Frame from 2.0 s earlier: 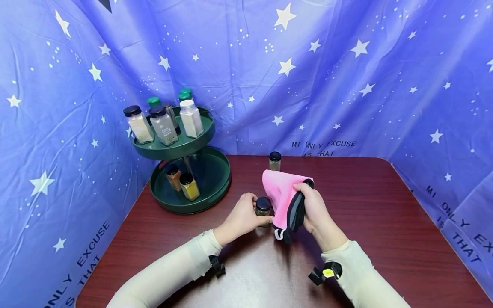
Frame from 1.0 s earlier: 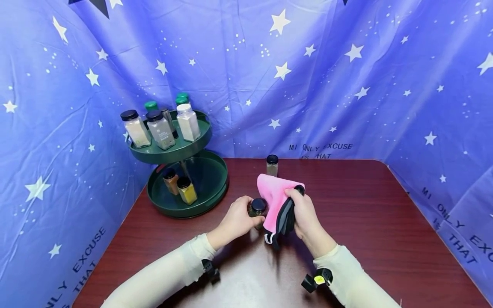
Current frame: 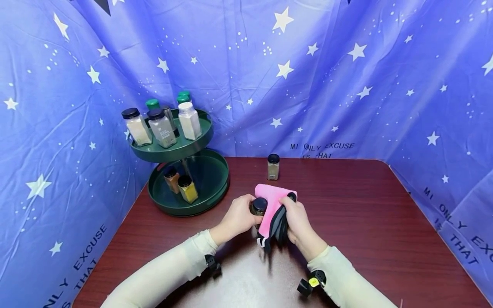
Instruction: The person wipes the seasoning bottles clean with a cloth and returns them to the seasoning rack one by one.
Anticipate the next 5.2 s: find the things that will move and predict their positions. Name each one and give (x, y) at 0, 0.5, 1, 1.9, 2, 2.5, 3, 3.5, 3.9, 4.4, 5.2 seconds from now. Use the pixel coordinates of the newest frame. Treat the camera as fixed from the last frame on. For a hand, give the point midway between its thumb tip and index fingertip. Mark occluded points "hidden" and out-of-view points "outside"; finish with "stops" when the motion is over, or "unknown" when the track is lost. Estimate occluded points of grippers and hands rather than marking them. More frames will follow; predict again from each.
pink cloth with dark edging: (275, 211) (274, 213) (279, 204) (284, 203) (285, 203) (286, 201) (282, 204) (276, 208) (275, 212) stops
right hand: (286, 201) (286, 203) (291, 195) (298, 191) (299, 190) (300, 189) (297, 191) (288, 197) (287, 201) stops

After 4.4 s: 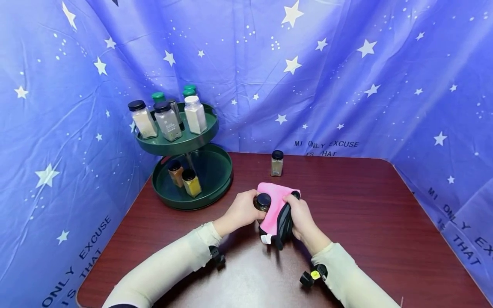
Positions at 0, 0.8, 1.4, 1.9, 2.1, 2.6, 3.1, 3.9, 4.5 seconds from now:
pink cloth with dark edging: (277, 210) (277, 211) (290, 199) (290, 199) (289, 198) (282, 204) (279, 209) (282, 202) (277, 211)
right hand: (290, 199) (290, 201) (303, 187) (304, 186) (303, 186) (295, 191) (292, 197) (295, 192) (289, 200)

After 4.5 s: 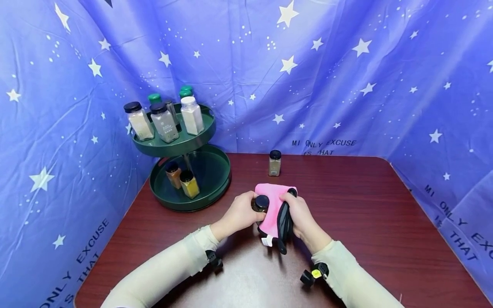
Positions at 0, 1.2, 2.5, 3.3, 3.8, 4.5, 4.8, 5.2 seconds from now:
pink cloth with dark edging: (276, 211) (281, 203) (283, 196) (288, 194) (283, 198) (289, 196) (288, 198) (287, 200)
black-lidded jar of green herbs: (260, 208) (257, 199) (252, 186) (258, 183) (263, 183) (247, 180) (238, 176) (220, 171)
left hand: (270, 209) (269, 203) (263, 188) (269, 184) (274, 186) (258, 181) (247, 178) (230, 172)
right hand: (287, 199) (293, 195) (294, 191) (300, 187) (294, 189) (303, 190) stops

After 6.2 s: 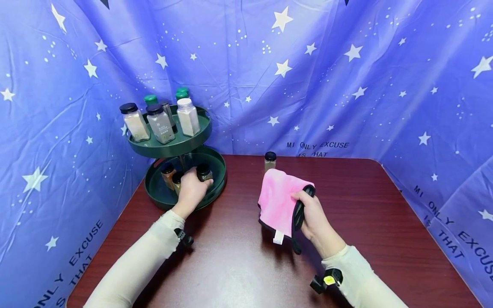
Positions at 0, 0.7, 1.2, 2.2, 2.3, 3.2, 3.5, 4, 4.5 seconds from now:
pink cloth with dark edging: (283, 202) (285, 203) (286, 203) (288, 205) (288, 205) (289, 208) (291, 209) (292, 209) (296, 207)
left hand: (212, 177) (209, 181) (208, 178) (241, 156) (247, 156) (273, 159) (277, 162) (279, 165) (276, 162)
right hand: (299, 195) (300, 196) (302, 196) (304, 198) (304, 197) (304, 201) (306, 201) (306, 201) (311, 200)

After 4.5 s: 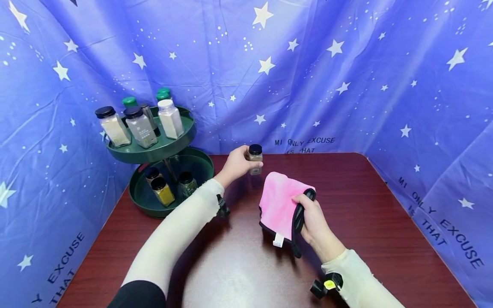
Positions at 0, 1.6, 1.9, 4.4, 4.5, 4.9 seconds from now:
pink cloth with dark edging: (284, 205) (279, 204) (271, 208) (259, 212) (263, 213) (269, 210)
black-lidded jar of beige seasoning: (256, 159) (250, 216) (252, 216) hidden hidden (250, 216)
left hand: (264, 160) (261, 219) stops
right hand: (299, 198) (292, 198) (280, 201) (271, 219) (279, 215) (277, 205)

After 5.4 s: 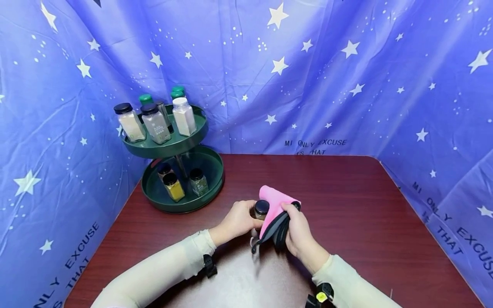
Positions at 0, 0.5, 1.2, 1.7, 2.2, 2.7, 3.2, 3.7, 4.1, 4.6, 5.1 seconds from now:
pink cloth with dark edging: (277, 216) (276, 216) (277, 217) (282, 209) (286, 211) (288, 212) (285, 211) (274, 217) (281, 207) (275, 218) (277, 213)
right hand: (287, 205) (288, 209) (289, 207) (294, 197) (299, 200) (301, 200) (299, 200) (286, 208) (294, 196) (289, 209) (291, 204)

